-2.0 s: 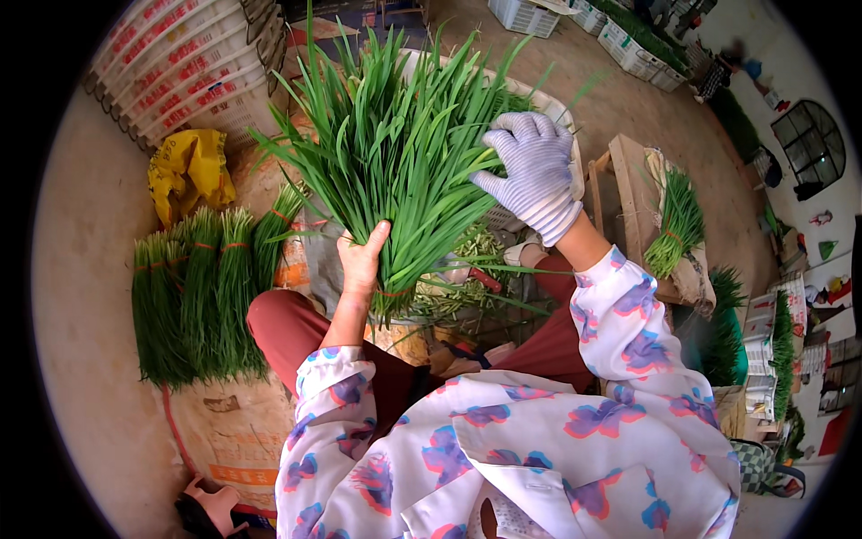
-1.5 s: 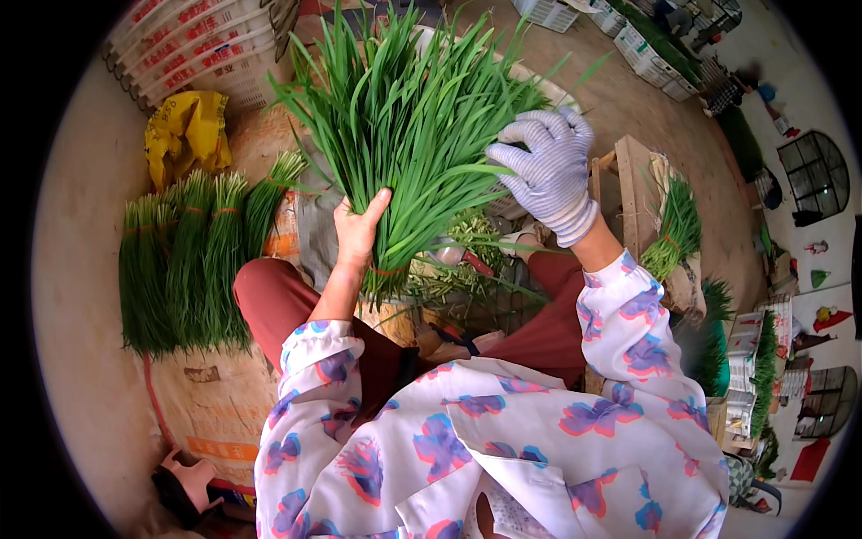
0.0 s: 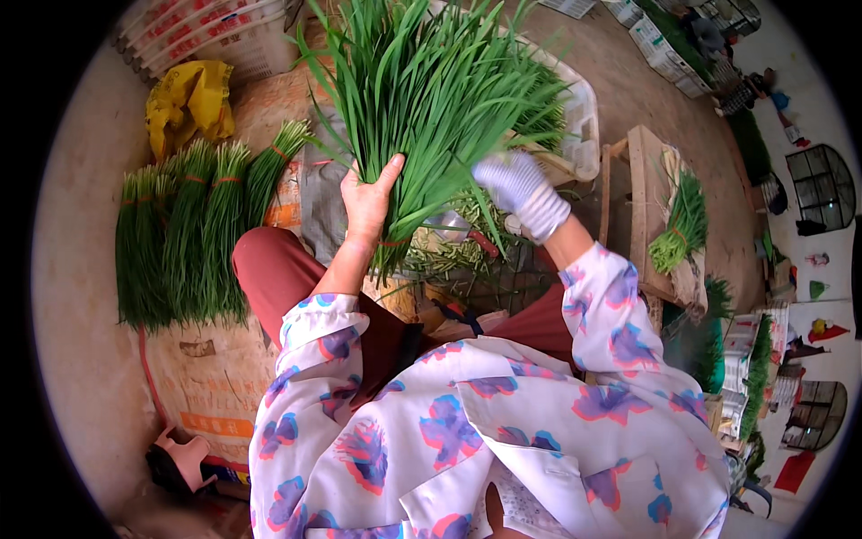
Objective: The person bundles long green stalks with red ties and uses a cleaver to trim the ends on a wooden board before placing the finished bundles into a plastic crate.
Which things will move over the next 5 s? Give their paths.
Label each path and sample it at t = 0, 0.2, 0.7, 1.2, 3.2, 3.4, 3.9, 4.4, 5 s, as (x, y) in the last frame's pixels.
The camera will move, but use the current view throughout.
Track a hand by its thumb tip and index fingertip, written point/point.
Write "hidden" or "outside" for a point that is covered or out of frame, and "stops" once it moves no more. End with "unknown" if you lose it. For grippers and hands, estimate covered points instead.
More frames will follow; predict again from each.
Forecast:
bundle of green stalks with red tie: (411, 135) (399, 146) (337, 182) (436, 204) (401, 180) (399, 179) (362, 209) (369, 35) (453, 150)
left hand: (398, 156)/(389, 147) (379, 165)/(372, 159) (321, 179)/(337, 178) (337, 217)/(374, 219) (371, 208)/(371, 203) (368, 210)/(376, 204) (353, 220)/(374, 209) (319, 159)/(345, 145) (401, 203)/(406, 210)
right hand: (469, 185)/(474, 184) (529, 109)/(520, 123) (431, 260)/(441, 187) (474, 214)/(453, 232) (421, 136)/(434, 114) (413, 141)/(423, 118) (416, 261)/(410, 249) (395, 27)/(383, 33) (519, 161)/(506, 129)

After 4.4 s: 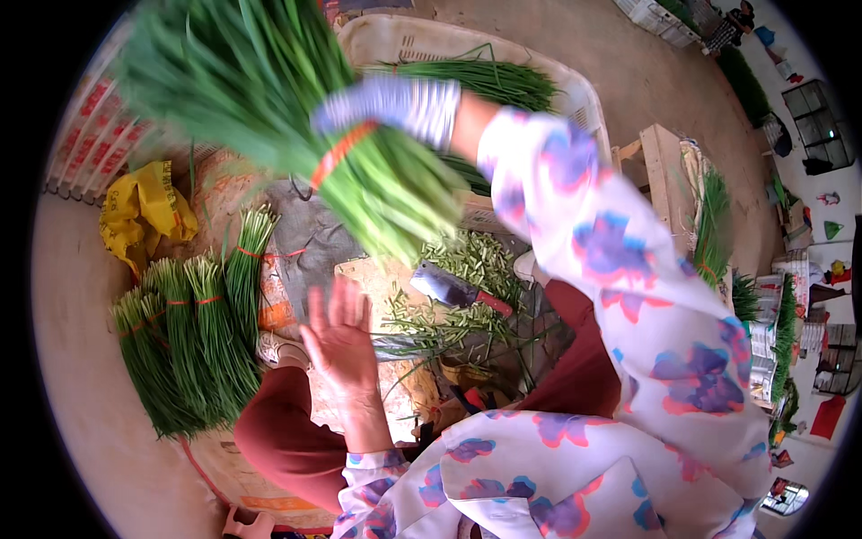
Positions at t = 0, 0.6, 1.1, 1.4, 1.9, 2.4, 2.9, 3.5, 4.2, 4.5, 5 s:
bundle of green stalks with red tie: (303, 101) (455, 194) (462, 198) (455, 197) (475, 156) stops
bundle of green stalks with red tie: (218, 337) (218, 337) (218, 337) (218, 337) (218, 337) (218, 337) (218, 337) (215, 324) (367, 351) (369, 357) (360, 350)
left hand: (294, 328)/(318, 285) (404, 308)/(411, 303) (416, 301)/(423, 299) (418, 311)/(425, 309) (418, 310)/(424, 307) (421, 311)/(425, 309) (239, 270)/(204, 278) (217, 301)/(187, 299) (355, 310)/(307, 280) (400, 335)/(359, 292) (403, 317)/(372, 286)
right hand: (315, 126)/(305, 130) (533, 212)/(511, 168) (549, 221)/(528, 179) (540, 222)/(519, 184) (508, 140)/(478, 104) (468, 209)/(441, 191) (441, 187)/(421, 140) (444, 198)/(425, 157) (379, 382)/(364, 352) (391, 378)/(395, 358) (395, 289)/(403, 296)

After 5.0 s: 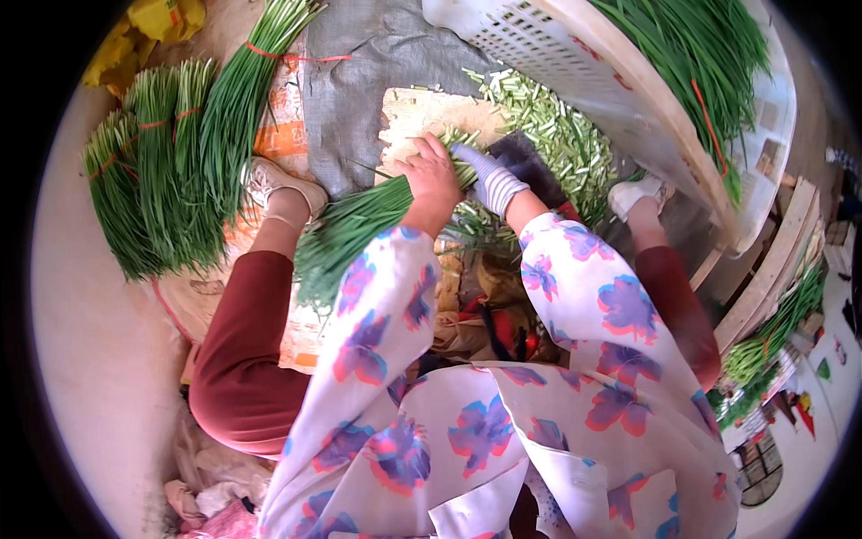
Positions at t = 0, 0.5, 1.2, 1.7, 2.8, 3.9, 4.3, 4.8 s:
bundle of green stalks with red tie: (377, 209) (382, 219) (386, 208) (382, 215) (378, 212) (391, 223) (367, 230) (368, 216)
cleaver with red handle: (531, 164) (531, 169) (532, 173) (505, 193) (463, 150) (506, 122) (500, 158) (478, 186)
left hand: (449, 185)/(423, 133) (457, 189)/(434, 143) (450, 183)/(434, 145) (451, 185)/(434, 148) (446, 186)/(437, 154) (440, 215)/(434, 154) (437, 236)/(396, 182) (411, 212)/(392, 170)
right hand: (453, 148)/(456, 156) (470, 155)/(447, 135) (560, 213)/(566, 187) (507, 219)/(517, 216) (497, 199)/(500, 198) (520, 158)/(525, 154) (516, 197)/(524, 192) (487, 213)/(491, 212)

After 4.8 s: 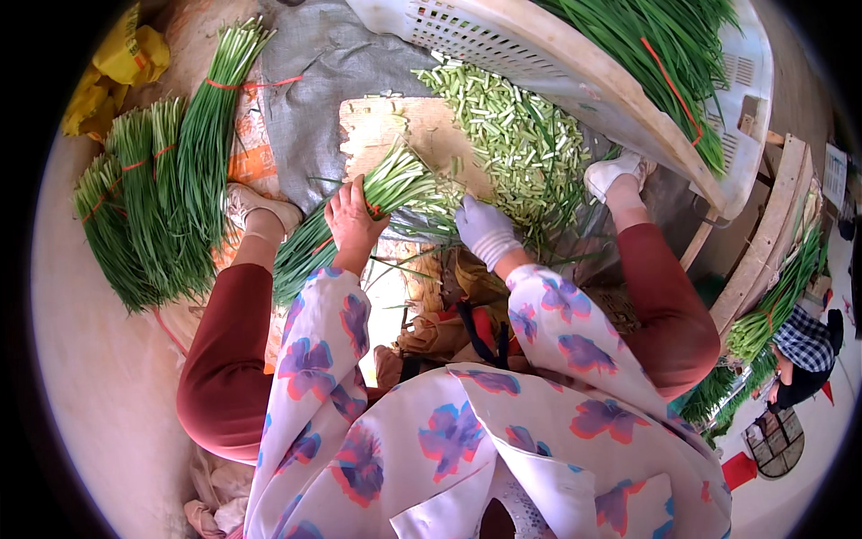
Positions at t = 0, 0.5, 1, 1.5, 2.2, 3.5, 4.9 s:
bundle of green stalks with red tie: (343, 222) (339, 222) (396, 344) (381, 524) (92, 332) (121, 353) (143, 300)
cleaver with red handle: (451, 182) (492, 149) hidden hidden (392, 511) stops
left hand: (385, 215)/(362, 175) (383, 214)/(363, 175) (433, 352)/(469, 335) outside (129, 369)/(121, 270) (143, 387)/(132, 306) (117, 307)/(125, 239)
right hand: (460, 209)/(466, 207) (513, 190)/(530, 168) (551, 204)/(434, 201) outside/(290, 438) (294, 526)/(272, 538) (368, 458)/(365, 467) (444, 415)/(469, 416)

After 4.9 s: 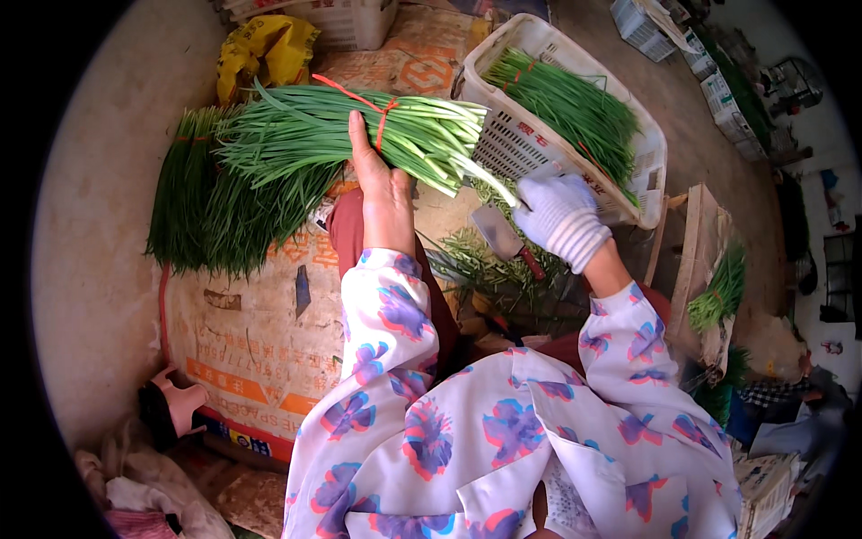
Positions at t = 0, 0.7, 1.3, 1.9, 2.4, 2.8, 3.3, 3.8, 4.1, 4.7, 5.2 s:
bundle of green stalks with red tie: (347, 135) (331, 139) (336, 130) (327, 121) (324, 127) (332, 127) (340, 127) (343, 121) (347, 121) (346, 125) (342, 119)
left hand: (350, 114)/(380, 104) (332, 128)/(341, 118) (364, 115)/(346, 109) (352, 113)/(337, 102) (347, 113)/(329, 101) (366, 110)/(344, 103) (360, 115)/(350, 104) (367, 113)/(358, 98) (362, 112)/(356, 100) (368, 115)/(361, 101) (368, 109)/(357, 93)
right hand: (521, 203)/(533, 202) (532, 237)/(538, 233) (447, 165)/(466, 166) (457, 182)/(474, 185) (522, 241)/(529, 221) (478, 177)/(495, 166) (482, 173)/(491, 172) (463, 166)/(480, 166) (466, 162)/(479, 160) (473, 129)/(483, 133) (475, 137)/(483, 139)

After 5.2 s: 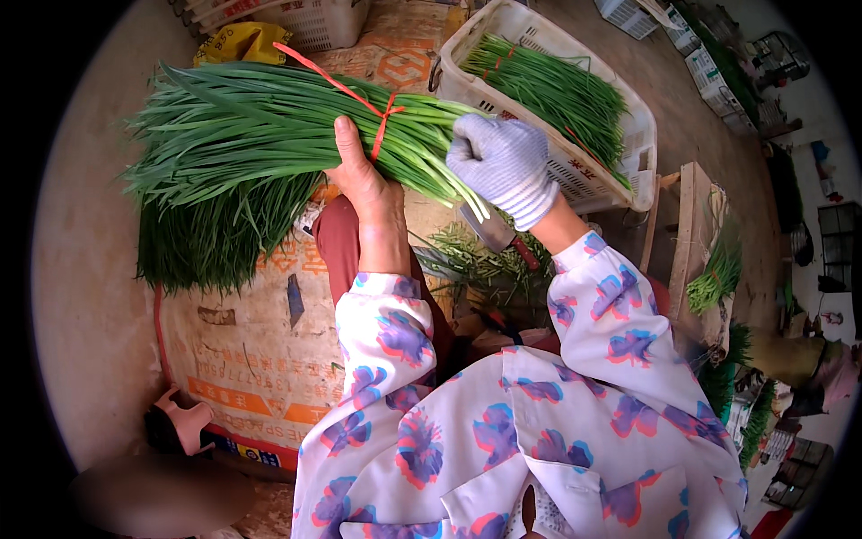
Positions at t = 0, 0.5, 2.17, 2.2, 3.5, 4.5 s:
bundle of green stalks with red tie: (312, 132) (323, 134) (453, 154) (457, 154) (493, 216) (407, 263)
left hand: (339, 119)/(327, 101) (340, 121)/(338, 103) (429, 207)/(401, 153) (442, 215)/(407, 147) (519, 204)/(480, 145) (430, 262)/(416, 230)
right hand: (457, 139)/(466, 140) (482, 167)/(472, 152) (447, 177)/(490, 96) (445, 174)/(489, 101) (537, 122)/(529, 68) (522, 258)/(524, 244)

